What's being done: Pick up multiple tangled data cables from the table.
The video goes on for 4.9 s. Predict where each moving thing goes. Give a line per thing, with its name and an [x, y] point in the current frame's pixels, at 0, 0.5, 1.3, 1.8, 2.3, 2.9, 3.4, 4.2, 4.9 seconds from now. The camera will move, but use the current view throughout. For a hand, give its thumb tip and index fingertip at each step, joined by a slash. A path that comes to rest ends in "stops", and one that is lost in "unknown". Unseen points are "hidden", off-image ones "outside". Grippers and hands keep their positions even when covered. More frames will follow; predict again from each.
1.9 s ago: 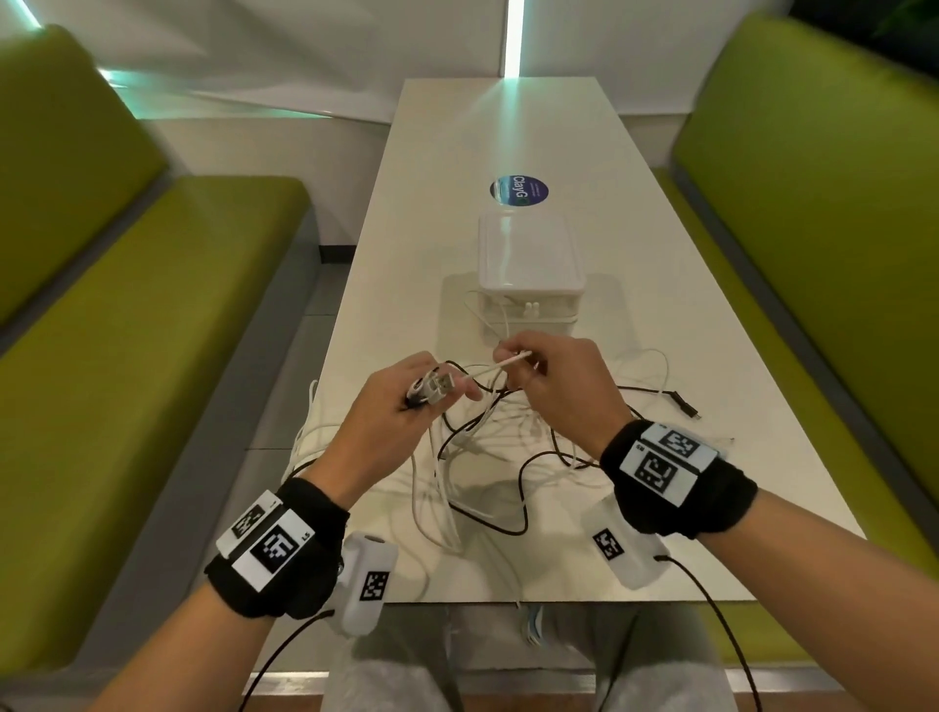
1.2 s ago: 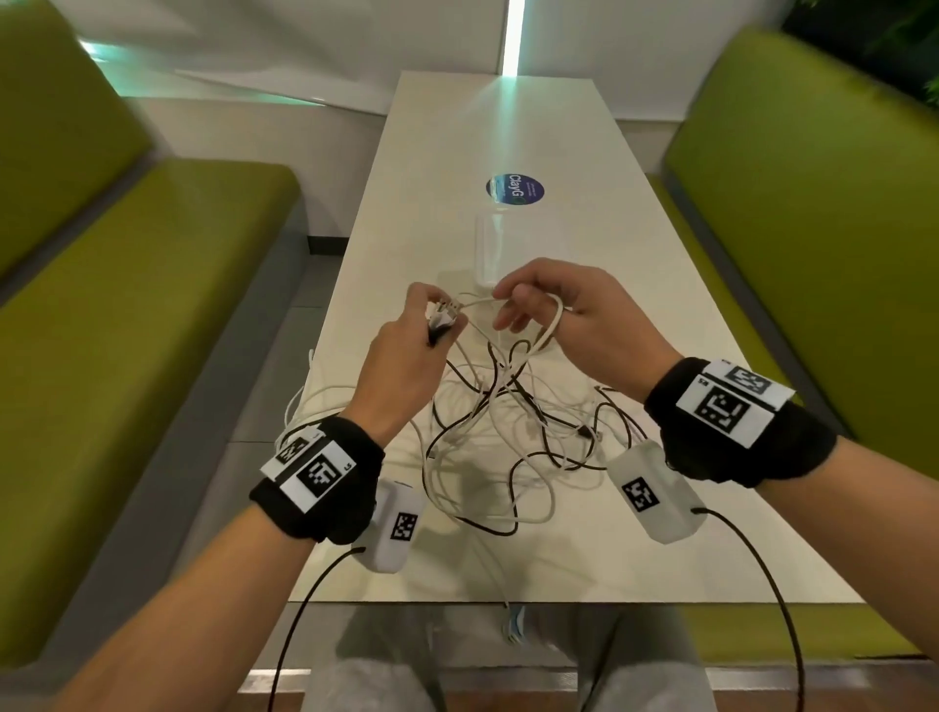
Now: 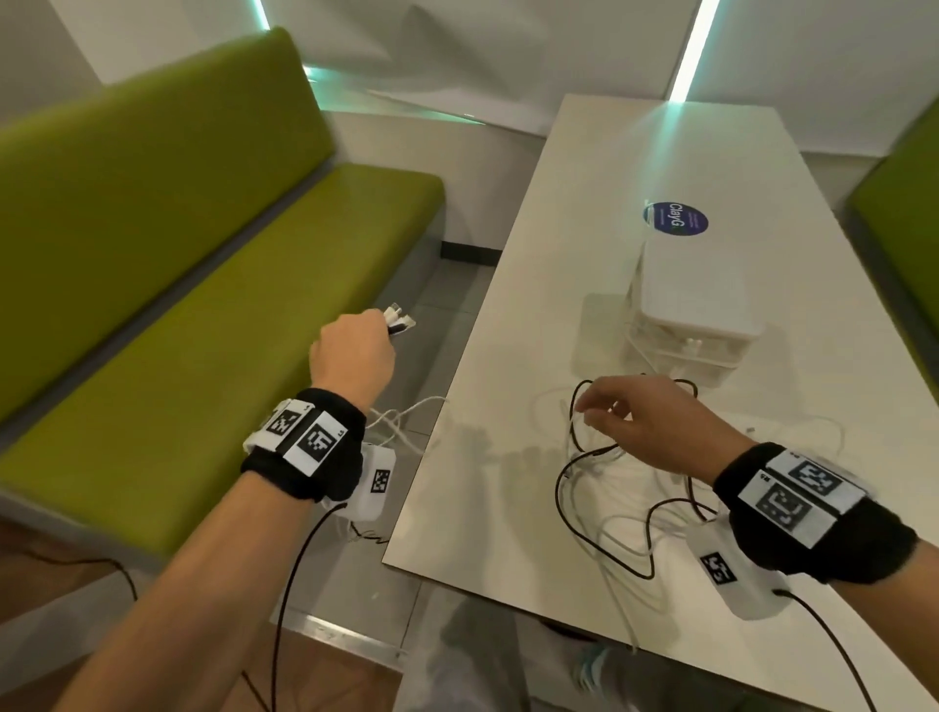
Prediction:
bundle of data cables: [395, 321] [532, 348] [570, 412] [560, 376] [584, 371] [583, 381] [564, 379] [556, 360] [538, 345]
tangle of black and white cables: [616, 492] [616, 492] [616, 492] [630, 488] [635, 501] [645, 511] [640, 521] [645, 520] [664, 490]
white data cable: hidden hidden hidden [618, 407] [604, 413] [604, 441] [587, 432] [581, 412] [612, 367]
left hand: [376, 330]/[372, 332] [521, 347]/[535, 359] [568, 422]/[553, 432] [611, 379]/[601, 386] [622, 360]/[593, 403] [636, 371]/[584, 416] [615, 368]/[628, 394] [594, 337]/[630, 395] [572, 330]/[566, 377]
right hand: [587, 412]/[574, 414] [605, 474]/[583, 478] [619, 464]/[606, 445] [623, 400]/[625, 415] [602, 442]/[611, 451] [596, 448]/[592, 450] [578, 443]/[569, 430] [564, 429]/[564, 435] [645, 401]/[666, 428]

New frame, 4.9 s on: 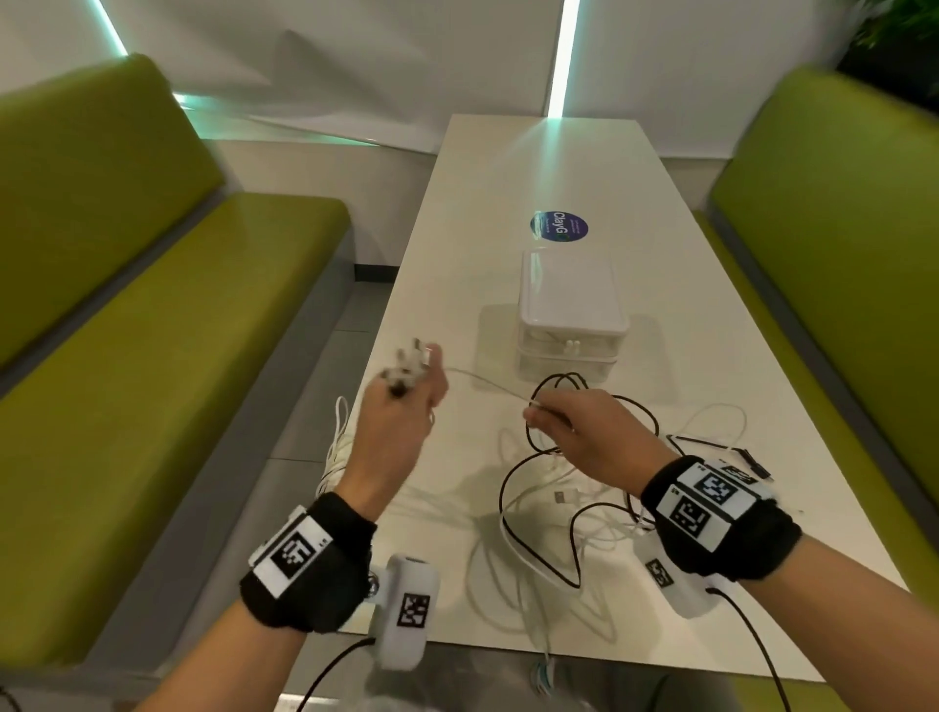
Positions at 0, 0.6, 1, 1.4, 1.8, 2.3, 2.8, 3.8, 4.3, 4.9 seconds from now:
bundle of data cables: [406, 371] [471, 420] [460, 399] [453, 383] [452, 382] [407, 382] [387, 392] [482, 403] [399, 366] [412, 384]
tangle of black and white cables: [555, 492] [544, 507] [542, 509] [536, 498] [537, 505] [551, 499] [557, 487] [523, 515] [531, 488] [548, 472]
white data cable: [487, 382] [499, 417] [488, 405] [496, 390] [491, 391] [479, 377] [477, 424] [510, 358] [463, 382] [520, 304]
left hand: [439, 351]/[437, 399] [474, 415]/[513, 374] [478, 394]/[502, 388] [474, 371]/[498, 370] [463, 380]/[469, 401] [420, 372]/[441, 387] [397, 379]/[424, 381] [493, 400]/[488, 420] [432, 336]/[439, 362] [441, 363]/[433, 337]
right hand: [525, 409]/[549, 432] [502, 415]/[496, 429] [491, 413]/[501, 435] [504, 394]/[506, 422] [494, 404]/[516, 433] [523, 386]/[531, 421] [548, 338]/[525, 376] [507, 434]/[511, 413] [533, 436]/[539, 443] [586, 339]/[575, 360]

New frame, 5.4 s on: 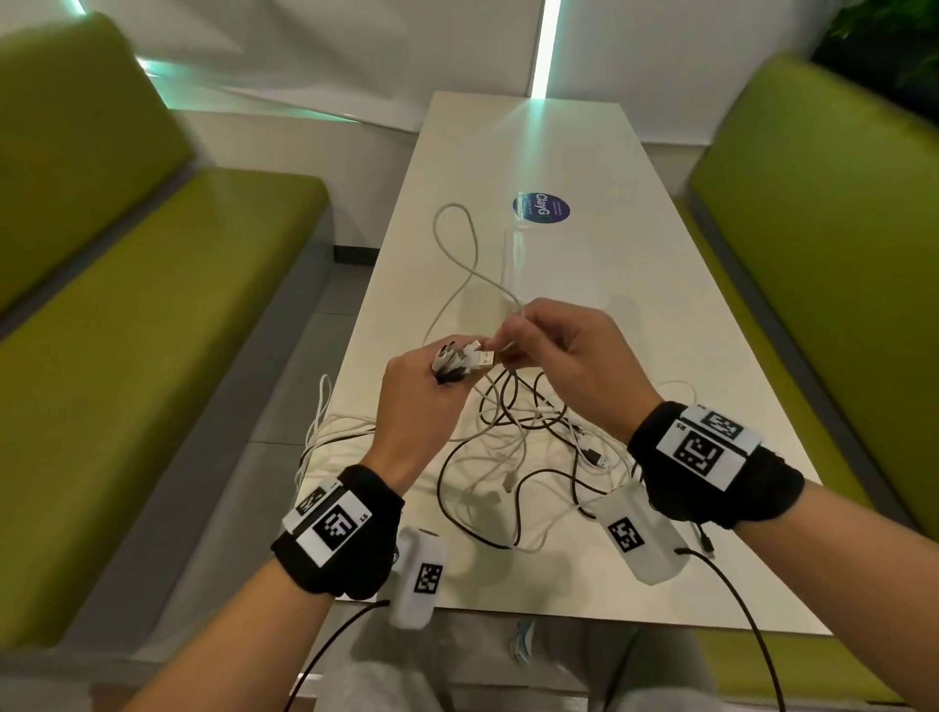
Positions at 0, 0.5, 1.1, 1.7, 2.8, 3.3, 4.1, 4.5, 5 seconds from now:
bundle of data cables: [458, 361] [384, 337] [238, 336] [376, 379] [408, 361] [444, 329] [449, 294] [454, 323] [319, 257]
tangle of black and white cables: [511, 448] [493, 472] [493, 472] [493, 472] [491, 460] [489, 470] [505, 471] stops
white data cable: [467, 264] [454, 252] [296, 371] hidden hidden hidden hidden hidden hidden
white data cable: hidden hidden hidden hidden [488, 375] [483, 432] [471, 356] [487, 352] [450, 281]
left hand: [489, 360]/[491, 340] [396, 338]/[376, 366] [224, 344]/[235, 362] [392, 370]/[398, 387] [435, 338]/[466, 359] [489, 323]/[499, 341] [472, 296]/[478, 316] [445, 339]/[448, 368] [329, 247]/[351, 251]
right hand: [514, 324]/[501, 343] [479, 394]/[474, 370] [441, 401]/[438, 396] [471, 411]/[467, 414] [511, 367]/[506, 377] [477, 374]/[471, 380] [490, 365]/[495, 394] [498, 367]/[509, 396] [517, 367]/[523, 403]

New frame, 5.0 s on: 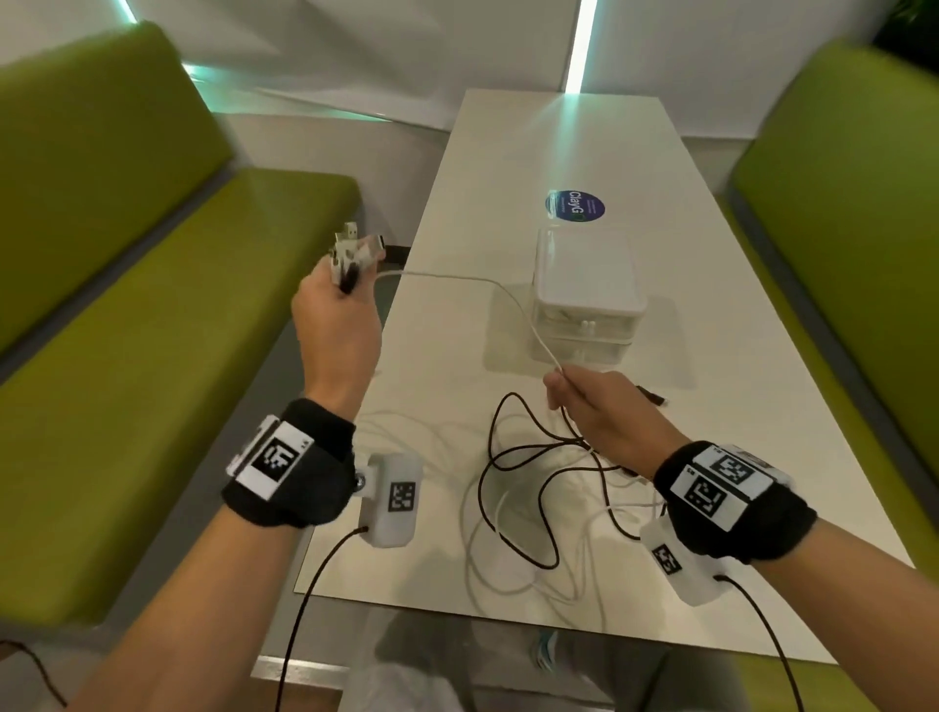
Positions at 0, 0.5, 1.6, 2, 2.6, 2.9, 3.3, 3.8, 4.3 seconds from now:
bundle of data cables: [354, 257] [515, 376] [430, 332] [330, 325] [284, 324] [297, 299] [460, 366] [535, 415] [513, 361]
white data cable: [484, 282] [431, 316] [492, 359] [371, 358] [298, 434] [306, 421] hidden hidden hidden
black data cable: hidden hidden hidden [585, 389] [585, 389] [585, 389] [585, 389] [591, 410] [573, 399]
left hand: [364, 247]/[385, 251] [493, 380]/[504, 379] [406, 338]/[419, 363] [308, 327]/[319, 344] [263, 349]/[283, 352] [293, 304]/[318, 309] [444, 375]/[465, 385] [523, 421]/[529, 424] [514, 368]/[519, 381]
right hand: [552, 372]/[557, 409] [540, 397]/[544, 415] [532, 394]/[531, 420] [517, 416]/[522, 435] [512, 420]/[524, 443] [518, 420]/[527, 441] [548, 407]/[532, 411] [660, 406]/[646, 392] [632, 358]/[626, 348]

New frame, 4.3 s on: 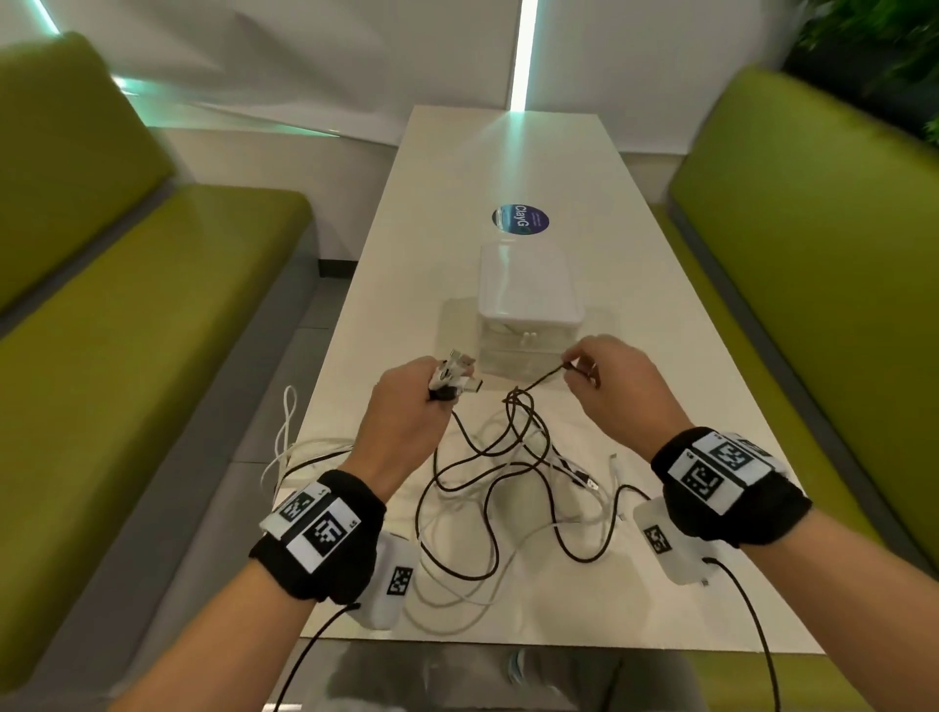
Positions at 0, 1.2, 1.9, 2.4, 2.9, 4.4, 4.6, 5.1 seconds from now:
bundle of data cables: [452, 377] [353, 321] [336, 343] [360, 365] [460, 417] [334, 329] [361, 320] [368, 300]
tangle of black and white cables: [506, 477] [462, 504] [462, 469] [470, 471] [488, 480] [488, 480] [488, 480] [471, 474]
black data cable: [516, 411] [422, 419] [426, 401] [440, 414] [454, 472] [433, 331] [450, 363] [439, 306]
left hand: [452, 384]/[460, 396] [376, 304]/[393, 338] [378, 331]/[389, 330] [418, 359]/[437, 351] [451, 423]/[440, 438] [341, 333]/[359, 335] [366, 323]/[379, 283] [341, 314]/[356, 325]
right hand: [569, 369]/[563, 358] [423, 394]/[430, 397] [484, 349]/[499, 371] [478, 382]/[501, 424] [486, 417]/[495, 427] [516, 352]/[525, 380] [505, 321]/[514, 340] [455, 328]/[468, 339]

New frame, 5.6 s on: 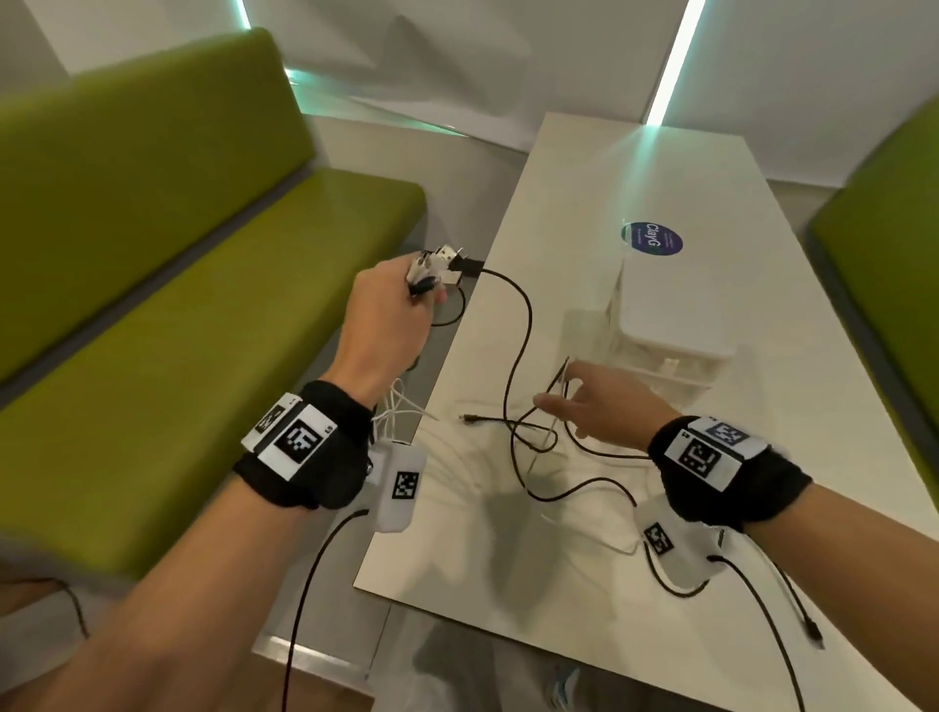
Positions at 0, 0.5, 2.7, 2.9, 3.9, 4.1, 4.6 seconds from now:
bundle of data cables: [434, 270] [432, 253] hidden [116, 318] [415, 361] [356, 290] [383, 305]
tangle of black and white cables: [587, 477] [580, 463] [540, 444] [534, 447] [531, 451] [530, 450] [523, 454]
black data cable: [522, 345] [523, 337] hidden [363, 394] [432, 493] [397, 439] [381, 436]
left hand: [423, 282]/[444, 292] [434, 261]/[452, 275] unknown
right hand: [536, 392]/[558, 391] [550, 373]/[554, 393] [590, 391]/[581, 396] [581, 392]/[572, 397] [580, 393]/[578, 405] [578, 394]/[580, 407] [560, 392]/[569, 408]

